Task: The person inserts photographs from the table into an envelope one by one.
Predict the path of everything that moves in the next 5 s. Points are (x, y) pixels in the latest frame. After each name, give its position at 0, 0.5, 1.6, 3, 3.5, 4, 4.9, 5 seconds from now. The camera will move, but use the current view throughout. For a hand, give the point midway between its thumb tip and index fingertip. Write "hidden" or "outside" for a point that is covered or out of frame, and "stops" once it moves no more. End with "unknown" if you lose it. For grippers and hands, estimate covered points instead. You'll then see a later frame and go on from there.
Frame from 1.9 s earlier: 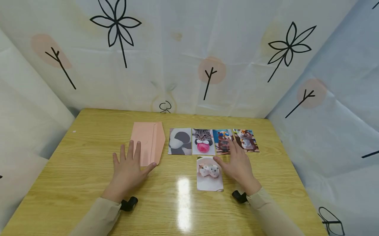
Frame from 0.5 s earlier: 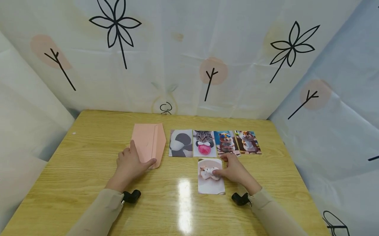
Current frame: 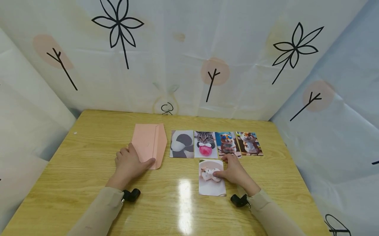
pink envelope: (149, 146) (148, 145) (148, 143) (156, 143) (158, 145) (158, 146) stops
white kitten photo: (212, 177) (211, 177) (210, 156) (173, 145) (172, 148) (169, 149) (167, 146) (167, 146)
left hand: (140, 153) (138, 155) (134, 157) (144, 160) stops
right hand: (217, 167) (218, 167) (224, 145) (186, 136) (181, 137) (179, 136) (172, 138) (172, 138)

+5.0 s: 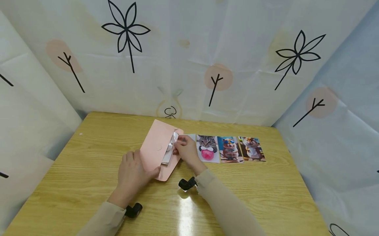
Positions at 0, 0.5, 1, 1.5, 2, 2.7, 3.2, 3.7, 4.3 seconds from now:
white kitten photo: (169, 148) (168, 147) (164, 147) (160, 145) (160, 147) stops
gray and white shapes photo: (190, 139) (190, 139) (190, 139) (190, 139) (182, 148) (182, 147) (182, 148) (181, 149) (187, 151)
left hand: (148, 164) (147, 163) (145, 162) (141, 162) stops
right hand: (175, 141) (169, 142) (165, 141) (189, 137) (192, 138) (189, 145) (189, 145) (189, 143) (197, 146)

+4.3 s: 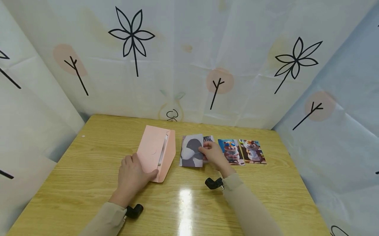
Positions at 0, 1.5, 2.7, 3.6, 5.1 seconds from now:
gray and white shapes photo: (192, 151) (179, 146) (173, 150) (172, 151) (170, 148)
tabby cat with pink bubble photo: (209, 140) (209, 140) (209, 140) (209, 140) (206, 148)
left hand: (145, 167) (150, 164) stops
right hand: (199, 148) (188, 143) (178, 147) (173, 147) (212, 143)

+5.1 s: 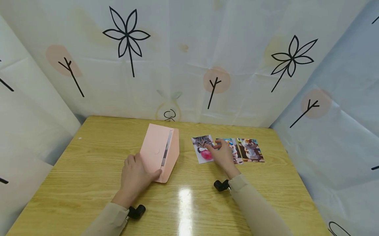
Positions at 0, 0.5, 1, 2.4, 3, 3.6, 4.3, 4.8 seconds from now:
pink envelope: (159, 152) (160, 153) (160, 153) (161, 153) (161, 154) (165, 154) (167, 155) (169, 155)
gray and white shapes photo: (167, 149) (167, 150) (168, 150) (168, 151) (169, 151) (173, 151) (175, 152) (176, 153)
tabby cat with pink bubble photo: (203, 149) (203, 149) (204, 149) (201, 151) (202, 154) (203, 152) (210, 137) (205, 135)
left hand: (148, 166) (148, 166) (149, 167) (149, 167) (150, 167) (154, 167) (157, 168) (158, 168)
right hand: (210, 143) (212, 145) (210, 145) (206, 148) (206, 151) (212, 147) (222, 134) (219, 133)

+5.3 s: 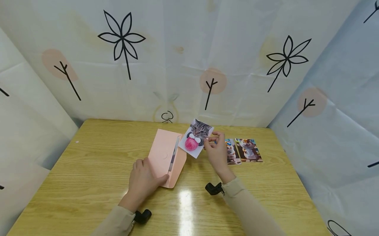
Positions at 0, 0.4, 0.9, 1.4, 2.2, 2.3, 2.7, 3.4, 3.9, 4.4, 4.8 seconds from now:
tabby cat with pink bubble photo: (196, 138) (192, 141) (184, 150) (178, 154) (179, 154) (178, 154) (176, 155) (175, 154) stops
right hand: (207, 136) (203, 138) (194, 144) (188, 146) (185, 147) (184, 147) (179, 149) (177, 149) (195, 147) (224, 146) (246, 142)

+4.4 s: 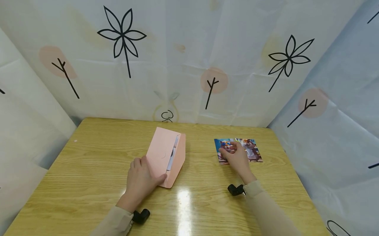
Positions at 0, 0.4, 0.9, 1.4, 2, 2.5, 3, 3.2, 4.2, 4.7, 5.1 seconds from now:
tabby cat with pink bubble photo: (174, 153) (173, 153) (173, 153) (174, 152) (174, 153) (174, 154) (175, 154) (176, 153) (178, 154) (176, 162) hidden
hamster photo with dark brown background: (251, 149) (251, 149) (247, 148) (246, 149) (248, 150) (249, 145) (248, 136) (237, 135) (196, 141) (191, 143) (184, 150)
right hand: (225, 146) (247, 142) (253, 147) (252, 149) (255, 149) (263, 141) (259, 136) (248, 136) (204, 143) (198, 148) (189, 154)

